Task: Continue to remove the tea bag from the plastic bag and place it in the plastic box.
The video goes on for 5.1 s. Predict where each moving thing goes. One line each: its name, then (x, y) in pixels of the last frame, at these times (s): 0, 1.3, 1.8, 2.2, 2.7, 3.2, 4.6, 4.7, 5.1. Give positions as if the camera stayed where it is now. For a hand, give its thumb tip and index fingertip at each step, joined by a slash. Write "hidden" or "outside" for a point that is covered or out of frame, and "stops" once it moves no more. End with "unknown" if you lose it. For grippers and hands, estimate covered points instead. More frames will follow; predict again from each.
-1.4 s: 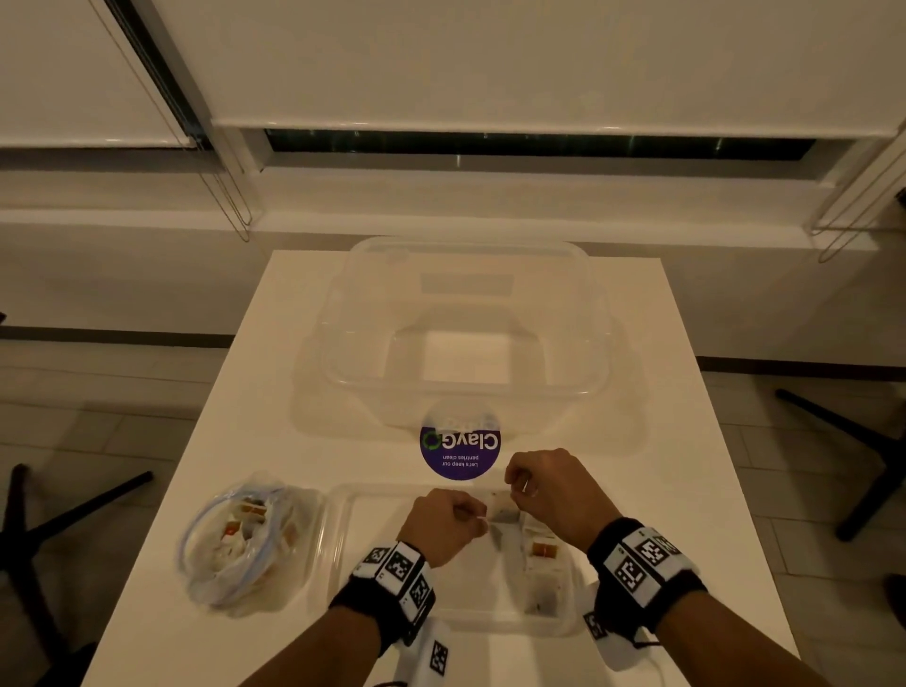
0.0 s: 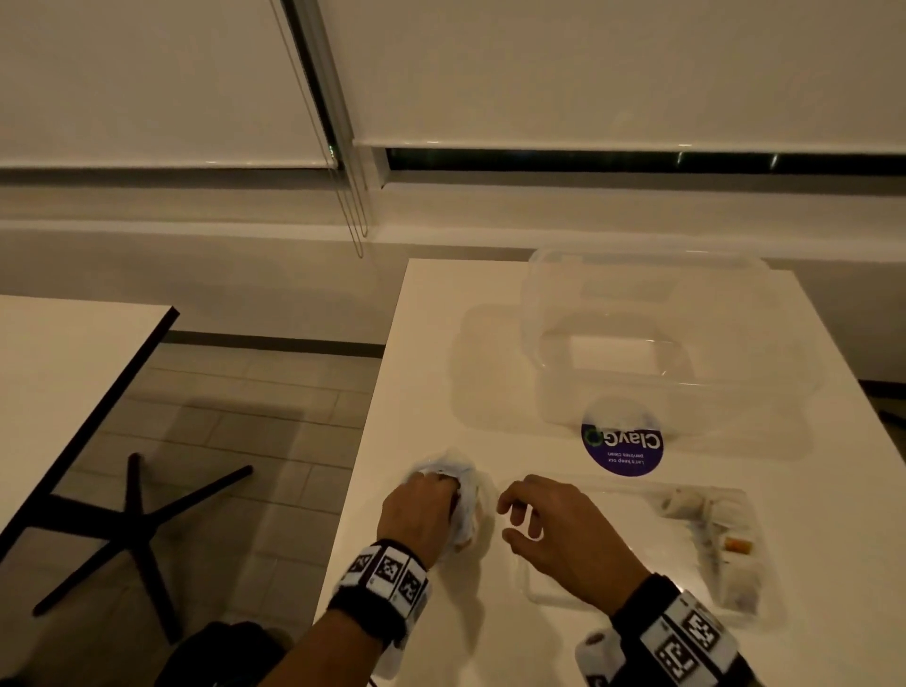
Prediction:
white tea bag: hidden (536, 519) (543, 488) (555, 497) (571, 489) (578, 476) (596, 474) (605, 473) (629, 493)
left hand: (453, 492)/(454, 486) (514, 486)/(516, 490) (511, 466)/(512, 450) (537, 465)/(533, 457) (546, 469)/(540, 446) (547, 457)/(540, 446) (579, 468)/(566, 412) (588, 473)/(577, 425) (628, 492)/(593, 428)
right hand: (500, 537)/(497, 519) (535, 474)/(523, 456) (556, 486)/(551, 467) (558, 482)/(559, 462) (565, 484)/(570, 467) (585, 475)/(572, 470) (595, 473)/(601, 458) (614, 454)/(603, 429) (619, 457)/(609, 464)

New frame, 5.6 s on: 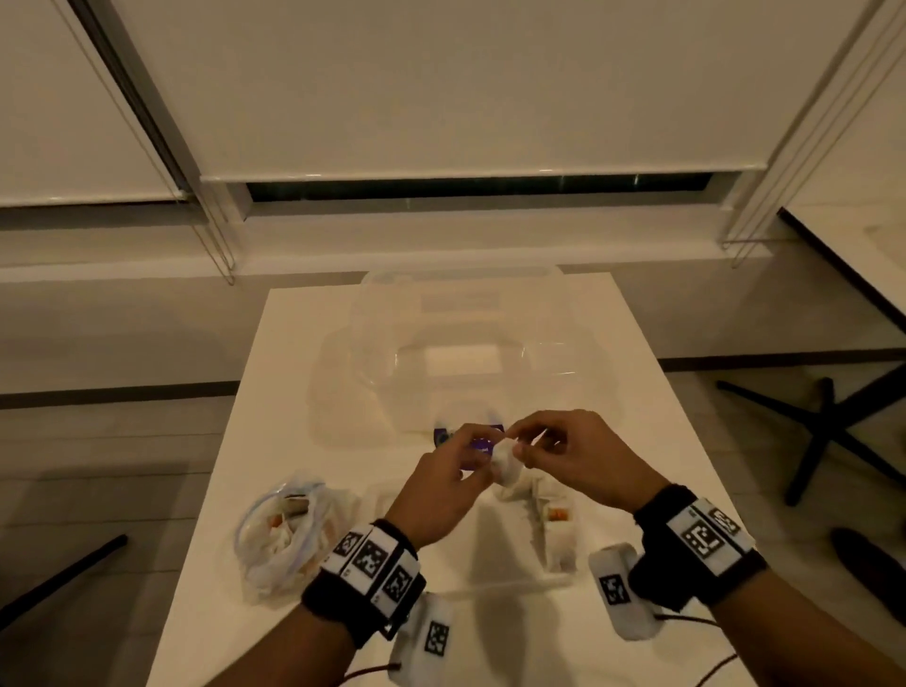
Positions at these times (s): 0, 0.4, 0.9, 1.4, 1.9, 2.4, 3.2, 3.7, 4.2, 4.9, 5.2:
white tea bag: (505, 462) (512, 490) (521, 497) stops
white tea bag: hidden hidden hidden hidden hidden hidden hidden hidden hidden (246, 520) (250, 500)
white tea bag: hidden hidden hidden hidden hidden hidden hidden hidden hidden (250, 581) (258, 611)
left hand: (497, 466)/(501, 439) (496, 500)/(500, 480) (502, 508)/(504, 495) (504, 501)/(504, 492) (498, 510)/(505, 501) (502, 500)/(512, 487) (263, 516)/(276, 510) (284, 527)/(294, 512) (266, 544)/(266, 537) (227, 510)/(234, 512) (236, 492)/(238, 480)
right hand: (518, 449)/(507, 440) (519, 475)/(516, 475) (525, 480)/(522, 480) (524, 472)/(523, 474) (521, 475)/(518, 476) (527, 470)/(525, 468) (517, 469)/(513, 454) (421, 526)/(407, 517) (352, 526)/(341, 523) (272, 526)/(254, 478) (263, 498)/(244, 481)

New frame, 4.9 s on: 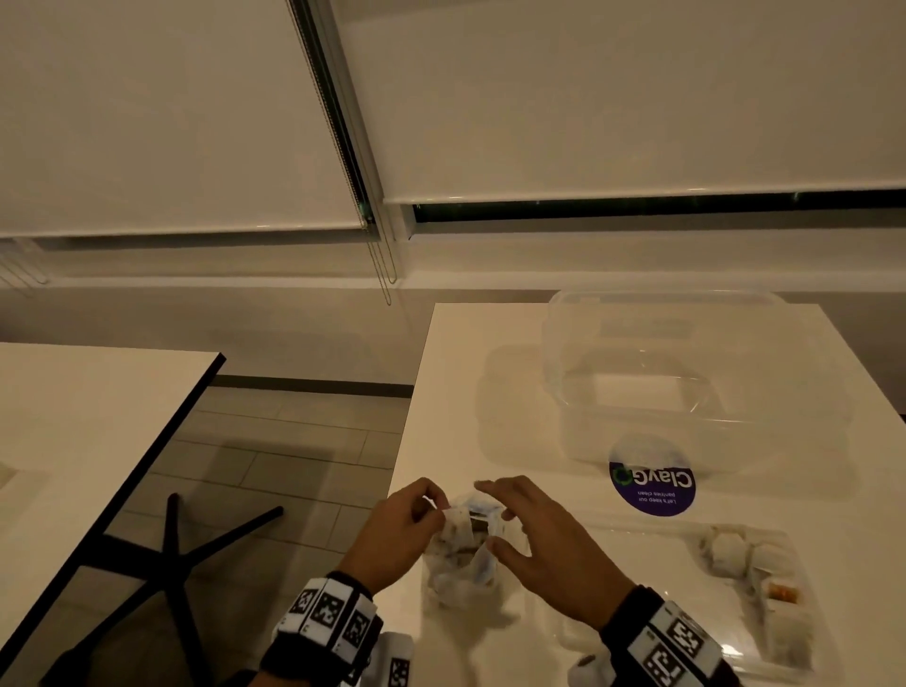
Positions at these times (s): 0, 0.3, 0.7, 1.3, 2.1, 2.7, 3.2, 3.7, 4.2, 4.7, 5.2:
white tea bag: (456, 527) (462, 509) (478, 520) (472, 524) (461, 536) (486, 522) (590, 513) (732, 536) (842, 546) (858, 528) (792, 531)
white tea bag: (462, 589) (474, 623) (481, 622) (487, 644) (437, 549) hidden hidden hidden hidden hidden hidden
left hand: (438, 514)/(446, 517) (448, 498)/(452, 487) (456, 566)/(454, 569) (479, 647)/(471, 633) (430, 525)/(441, 546) (468, 495)/(475, 499) (571, 488)/(585, 494) (711, 502)/(717, 511) (836, 509)/(845, 522) (829, 497)/(841, 507) (756, 495)/(774, 507)
right hand: (487, 540)/(470, 488) (474, 509)/(458, 489) (484, 523)/(481, 525) (479, 525)/(481, 526) (464, 534)/(450, 512) (500, 514)/(501, 515) (591, 514)/(595, 506) (729, 548)/(740, 545) (838, 559)/(833, 546) (846, 536)/(842, 533) (807, 530)/(794, 553)

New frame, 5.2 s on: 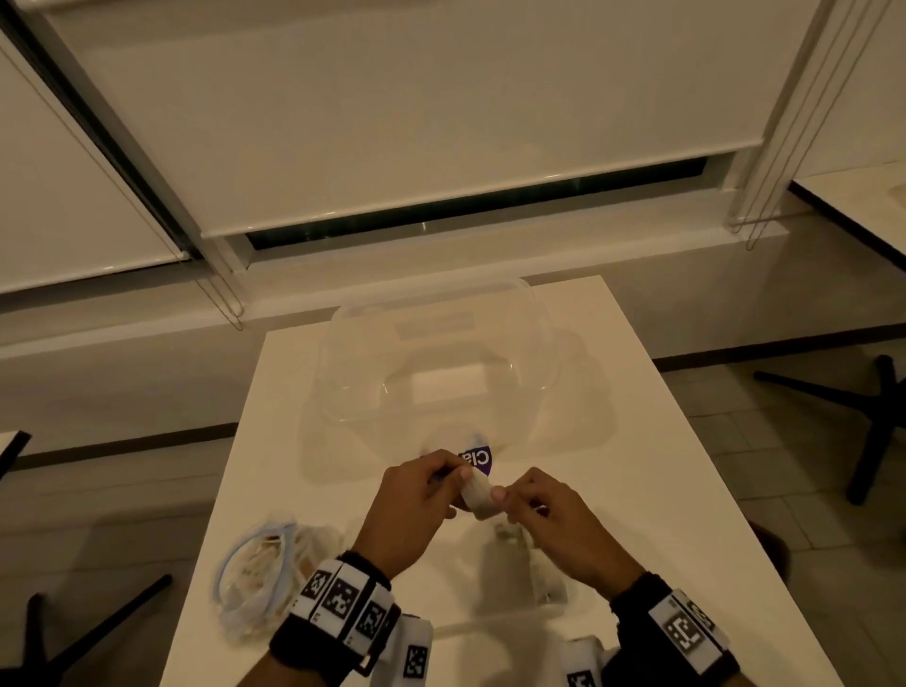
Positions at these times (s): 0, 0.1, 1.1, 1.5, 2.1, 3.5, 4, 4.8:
white tea bag: (481, 494) (485, 501) (506, 527) stops
white tea bag: hidden hidden hidden hidden hidden (238, 527) (269, 520) (299, 515)
left hand: (463, 469)/(473, 476) (468, 473)/(477, 480) (494, 545)/(481, 554) (501, 537)/(491, 550) (243, 560)/(244, 551) (220, 509)/(229, 505) (258, 495)/(260, 503) (282, 485)/(287, 494)
right hand: (494, 491)/(489, 513) (500, 486)/(506, 513) (511, 517)/(514, 515) (515, 510)/(513, 508) (518, 493)/(528, 485) (255, 520)/(245, 513) (287, 510)/(287, 512) (313, 510)/(320, 512)

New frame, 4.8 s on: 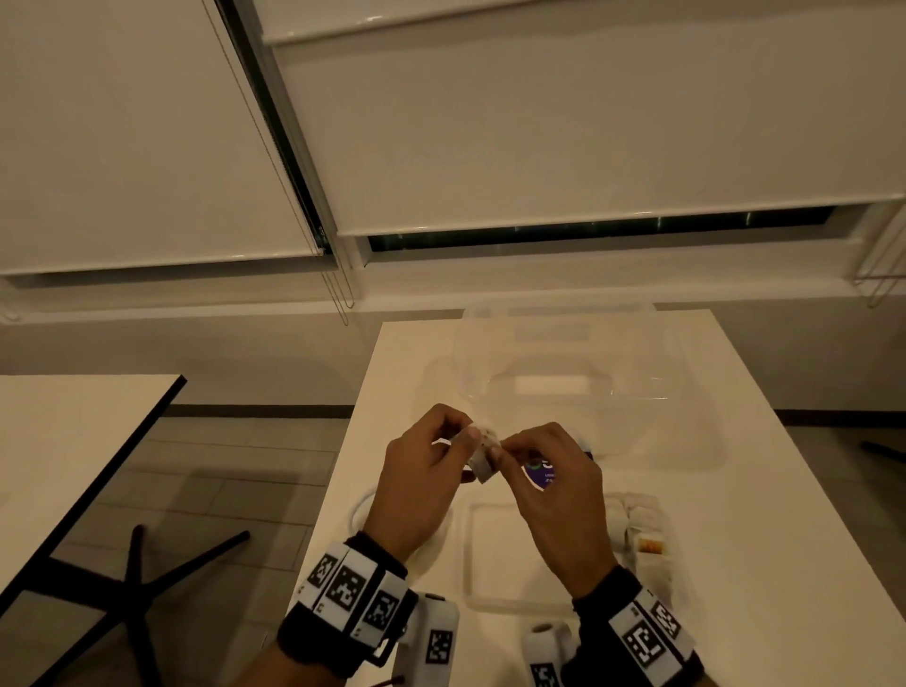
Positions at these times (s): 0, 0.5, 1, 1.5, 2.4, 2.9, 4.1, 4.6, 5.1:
white tea bag: (483, 455) (502, 451) (522, 463) (535, 456) (554, 451) (570, 452) (619, 518) (615, 539) (622, 539)
left hand: (471, 428)/(474, 436) (485, 429)/(490, 438) (514, 430)/(523, 447) (523, 429)/(539, 441) (544, 421)/(556, 428) (557, 418)/(566, 427) (600, 515)/(607, 506) (594, 541)/(593, 531) (595, 544)/(601, 543)
right hand: (495, 453)/(501, 455) (519, 448)/(518, 444) (535, 458)/(535, 457) (550, 453)/(551, 457) (567, 454)/(571, 468) (585, 451)/(589, 469) (632, 505)/(625, 503) (626, 521)/(617, 516) (630, 515)/(618, 513)

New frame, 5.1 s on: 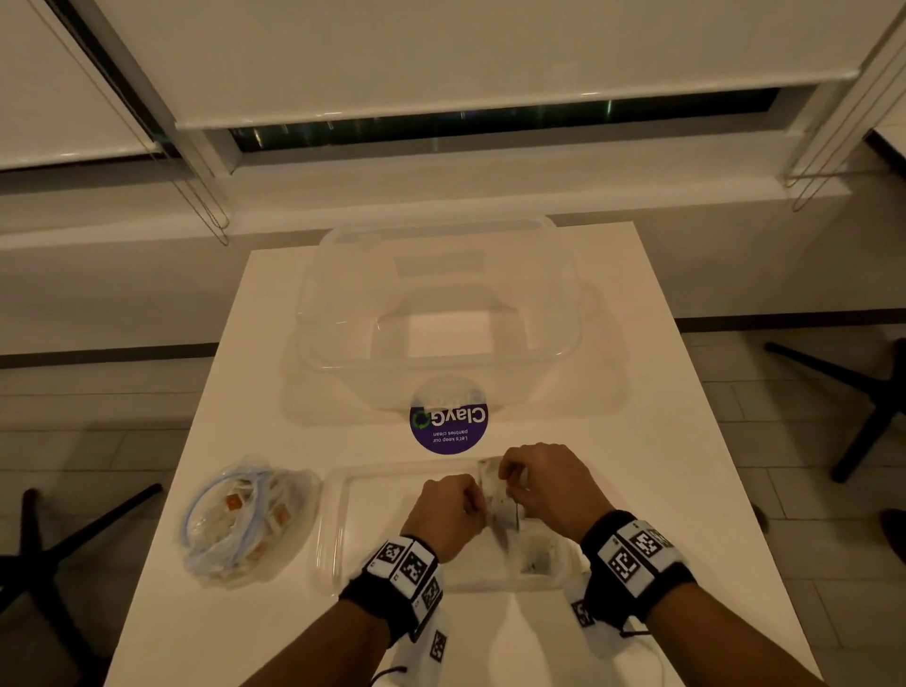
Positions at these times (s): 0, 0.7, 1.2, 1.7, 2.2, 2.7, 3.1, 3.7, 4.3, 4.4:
left hand: (477, 513)/(483, 511) (477, 519)/(481, 515) (507, 534)/(481, 524) (506, 517)/(484, 509) (500, 544)/(479, 514) (299, 470)/(296, 476) (229, 523)/(237, 519) (179, 522)/(168, 514) (141, 494)/(166, 472) (148, 495)/(166, 487)
right hand: (513, 481)/(502, 478) (516, 492)/(507, 485) (578, 472)/(573, 462) (583, 484)/(577, 478) (542, 538)/(547, 512) (451, 511)/(458, 498) (259, 550)/(263, 544) (170, 532)/(170, 491) (184, 503)/(156, 497) (189, 503)/(164, 495)

